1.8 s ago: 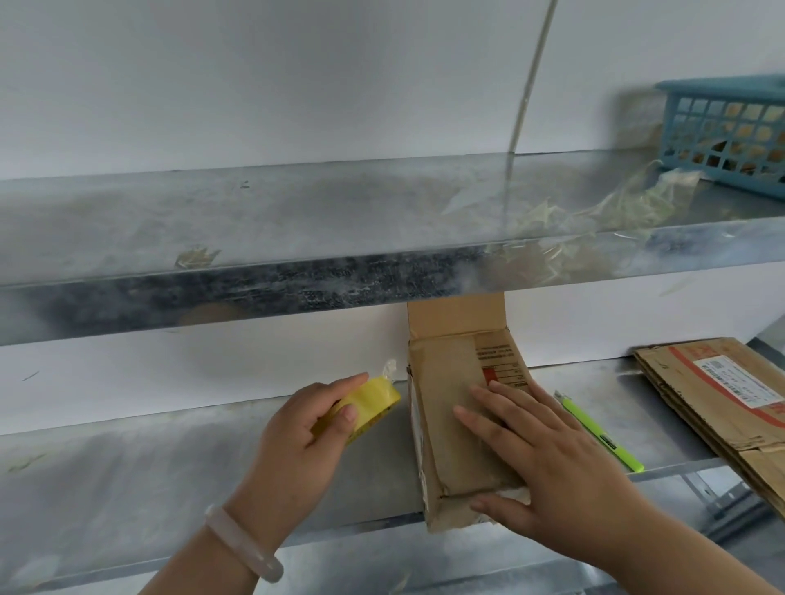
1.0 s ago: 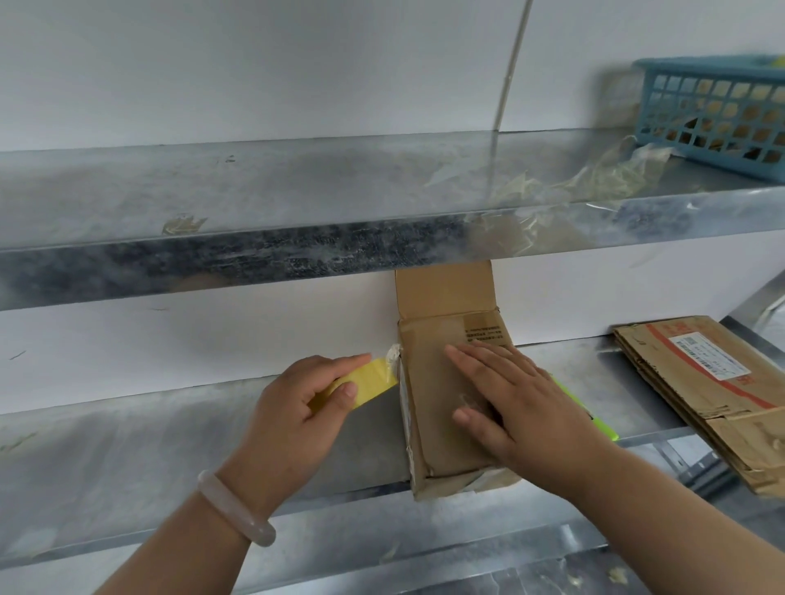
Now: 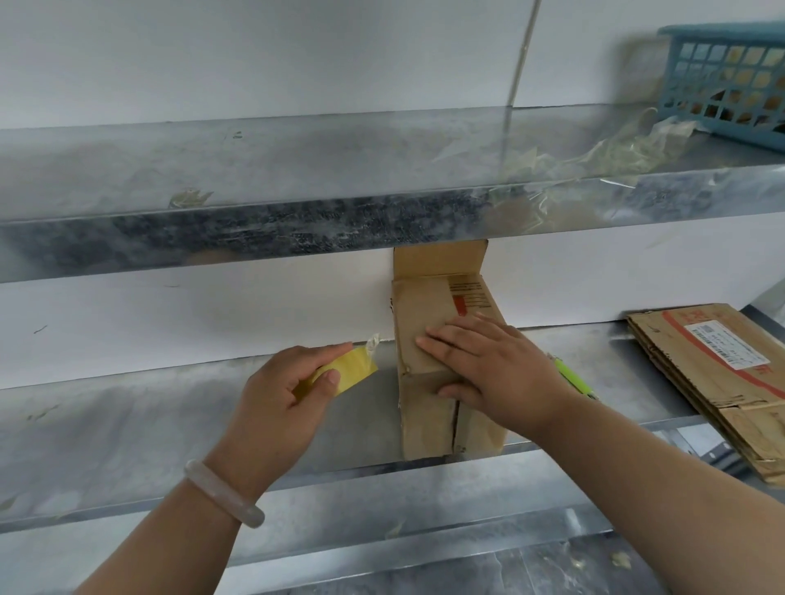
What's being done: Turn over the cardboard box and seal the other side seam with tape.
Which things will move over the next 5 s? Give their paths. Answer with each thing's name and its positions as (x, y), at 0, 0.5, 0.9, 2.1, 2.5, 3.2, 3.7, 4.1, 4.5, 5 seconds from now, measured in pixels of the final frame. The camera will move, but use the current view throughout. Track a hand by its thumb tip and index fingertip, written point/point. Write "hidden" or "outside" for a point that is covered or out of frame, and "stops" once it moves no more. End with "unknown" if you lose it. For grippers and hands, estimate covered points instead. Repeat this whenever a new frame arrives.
yellow tape roll: (342, 371) (354, 381) (367, 384) (375, 394) (341, 389) (343, 415) (366, 422) (374, 430) (383, 429) (386, 402)
left hand: (331, 373)/(354, 345) (348, 380)/(368, 351) (360, 384)/(381, 356) (376, 397)/(393, 357) (383, 391)/(366, 353) (381, 444)/(378, 385) (399, 440)/(392, 391) (402, 439)/(399, 391) (408, 433)/(406, 389) (408, 403)/(410, 362)
right hand: (440, 391)/(424, 339) (448, 406)/(457, 347) (456, 394)/(457, 338) (401, 373)/(400, 369) (412, 365)/(410, 373) (479, 369)/(477, 376) (542, 394)/(539, 402) (570, 398)/(567, 405) (549, 395)/(546, 401) (524, 376)/(511, 384)

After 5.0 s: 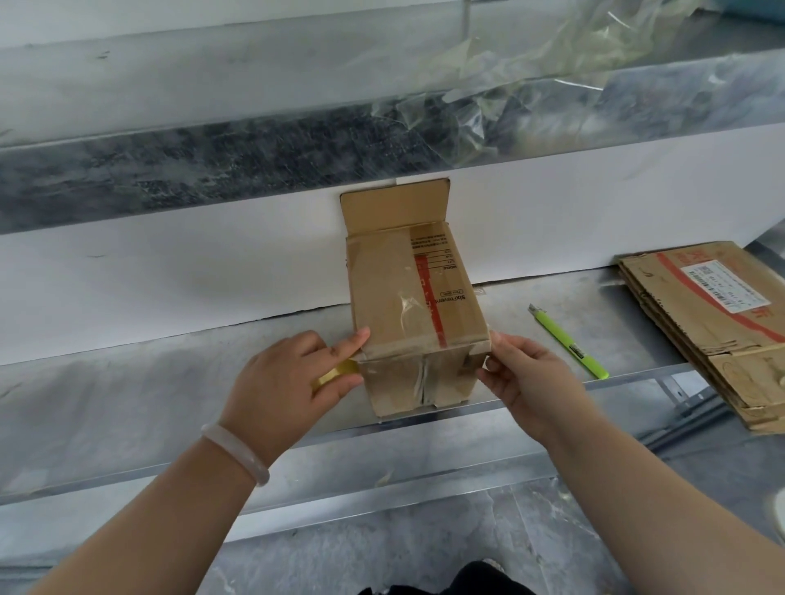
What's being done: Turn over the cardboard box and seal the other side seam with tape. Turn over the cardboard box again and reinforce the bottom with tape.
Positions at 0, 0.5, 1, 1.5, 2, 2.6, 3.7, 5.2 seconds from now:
yellow tape roll: (336, 372) (337, 369) (334, 364) (321, 357) (315, 367) (320, 369) (329, 379) (302, 352)
green utility knife: (569, 342) (569, 342) (569, 342) (569, 342) (569, 342) (569, 342) (485, 344) (488, 375)
left hand: (359, 372)/(364, 327) (360, 369)/(365, 325) (357, 366)/(366, 321) (349, 367)/(349, 316) (354, 380)/(347, 325) (338, 364)/(345, 361) (346, 373)/(355, 369) (309, 361)/(302, 367)
right hand: (491, 335)/(479, 344) (476, 325)/(465, 296) (456, 342)/(446, 297) (381, 345)/(374, 321) (383, 344)/(376, 322) (388, 346)/(377, 321) (508, 390)/(496, 344) (499, 421)/(499, 391)

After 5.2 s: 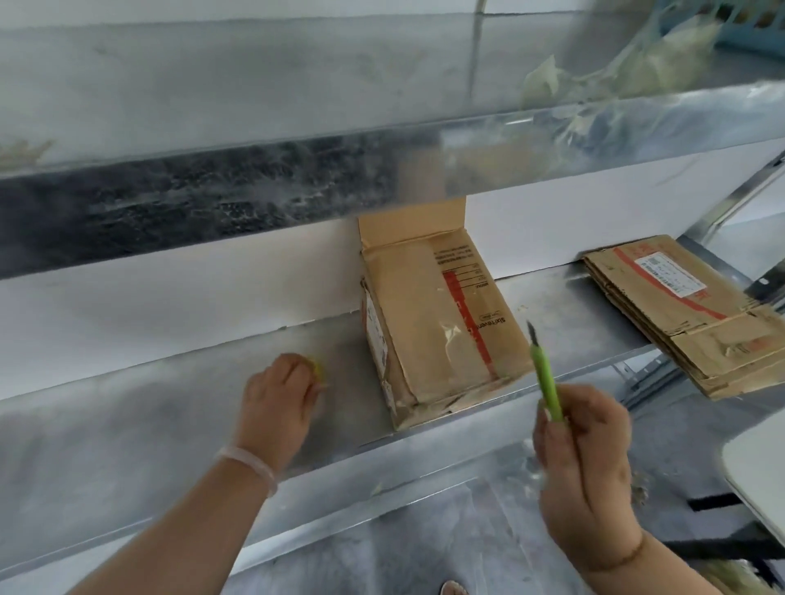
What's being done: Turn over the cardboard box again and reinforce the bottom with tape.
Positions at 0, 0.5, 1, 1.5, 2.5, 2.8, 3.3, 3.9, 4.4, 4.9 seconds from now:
brown cardboard box: (439, 319) (439, 319) (447, 303) (443, 298) (436, 302) (436, 302) (444, 300) (436, 306) (513, 346) (469, 313)
yellow tape roll: (309, 372) (306, 401) (309, 407) stops
green utility knife: (545, 378) (520, 358) (575, 378) stops
left hand: (317, 380)/(307, 387) (335, 430)/(345, 418) (448, 339)/(401, 310) (440, 332)/(381, 299) (444, 362)/(444, 325) (423, 349)/(389, 301) (415, 344)/(383, 303) (450, 363)/(452, 324) (467, 399)/(443, 342) (402, 427)/(413, 427)
right hand: (549, 420)/(550, 392) (521, 364)/(513, 356) (482, 333)/(486, 296) (487, 315)/(475, 293) (480, 343)/(461, 315) (486, 328)/(483, 279) (499, 320)/(517, 266) (494, 365)/(500, 291) (614, 373)/(573, 335) (506, 386)/(489, 317)

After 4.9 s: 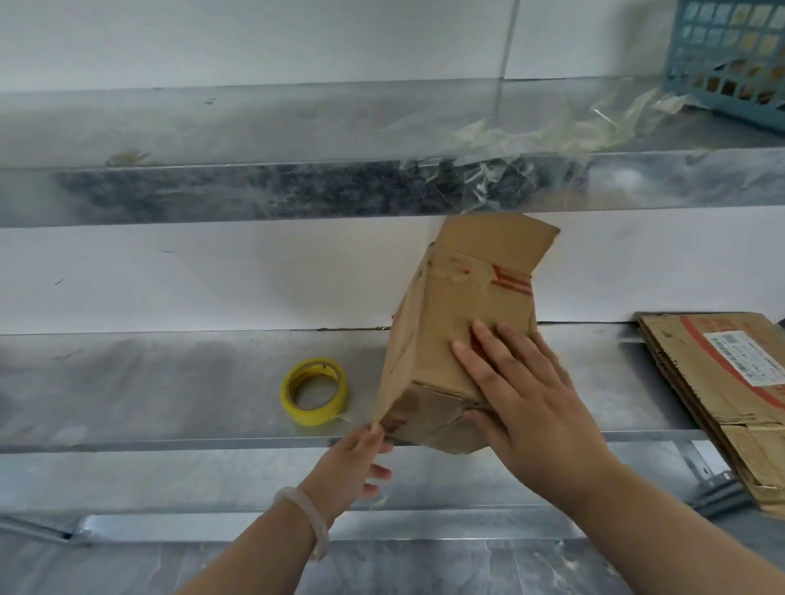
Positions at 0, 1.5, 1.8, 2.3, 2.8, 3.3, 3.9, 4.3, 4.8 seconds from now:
brown cardboard box: (464, 337) (405, 349) stops
yellow tape roll: (314, 391) (277, 380) (310, 375) (308, 378) (313, 369) (302, 418) (288, 410) (306, 402) (317, 399)
left hand: (382, 425)/(393, 430) (267, 386)/(285, 346) (312, 383)/(328, 337) (340, 402)/(345, 325) (356, 397)/(336, 337) (317, 413)/(332, 361) (324, 413)/(314, 372) (338, 412)/(347, 353) (346, 399)/(359, 358)
right hand: (465, 405)/(460, 337) (341, 382)/(341, 312) (329, 354)/(333, 362) (393, 325)/(387, 339) (394, 340)/(397, 352) (459, 365)/(462, 385) (471, 386)/(475, 398) (468, 386)/(468, 391) (471, 380)/(467, 378)

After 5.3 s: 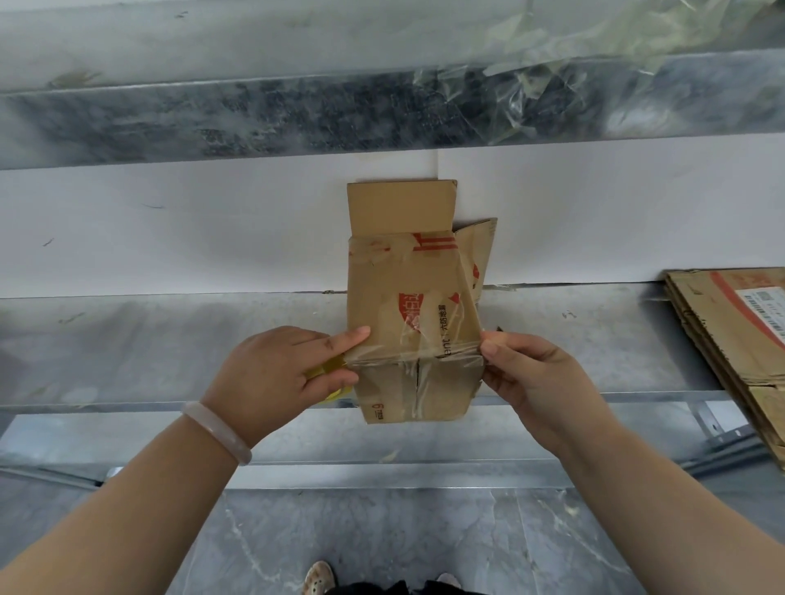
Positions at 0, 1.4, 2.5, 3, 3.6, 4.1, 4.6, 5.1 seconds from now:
yellow tape roll: (326, 374) (327, 385) (287, 373) (272, 373) (296, 375) (300, 383) (285, 389) (273, 386)
green utility knife: (537, 376) (537, 376) (537, 376) (537, 376) (537, 376) (518, 361) (364, 393) (280, 393)
left hand: (353, 367)/(367, 321) (357, 368)/(367, 334) (311, 398)/(334, 345) (289, 389)/(303, 356) (311, 370)/(320, 362) (309, 377)/(318, 363) (297, 378)/(312, 372) (297, 370)/(311, 352)
right hand: (482, 349)/(474, 335) (388, 361)/(375, 324) (373, 363)/(364, 338) (374, 364)/(365, 339) (472, 353)/(492, 295) (537, 371)/(538, 379) (413, 443)/(384, 386) (327, 470)/(314, 389)

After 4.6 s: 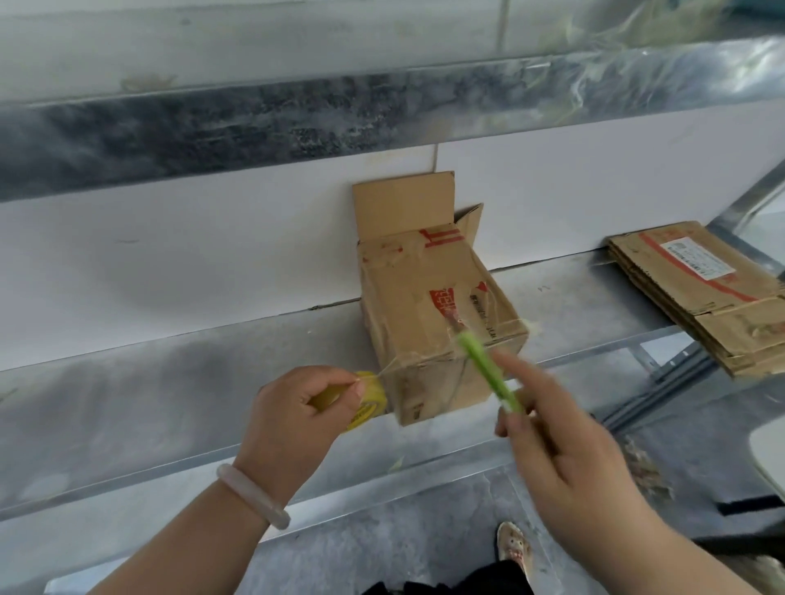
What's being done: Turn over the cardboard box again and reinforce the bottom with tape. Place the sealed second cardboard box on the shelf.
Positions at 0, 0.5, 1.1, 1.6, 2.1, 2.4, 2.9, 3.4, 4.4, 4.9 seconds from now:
yellow tape roll: (352, 400) (349, 397) (348, 396) (300, 336) (308, 375) (318, 367) stops
green utility knife: (487, 368) (385, 393) (388, 380) (571, 307) (520, 322) (615, 307) stops
left hand: (360, 387)/(365, 380) (363, 378)/(367, 358) (357, 367)/(358, 375) (304, 341)/(305, 344) (341, 398)/(336, 397) (357, 343)/(351, 315) (405, 334)/(375, 305) (418, 350)/(391, 290) (436, 334)/(429, 302) (406, 331)/(395, 287)
right hand: (506, 414)/(484, 363) (420, 468)/(381, 394) (428, 423)/(400, 351) (571, 369)/(578, 341) (539, 347)/(525, 336) (548, 322)/(535, 288) (507, 308)/(481, 297) (506, 334)/(495, 286) (486, 332)/(491, 271) (497, 324)/(486, 279)

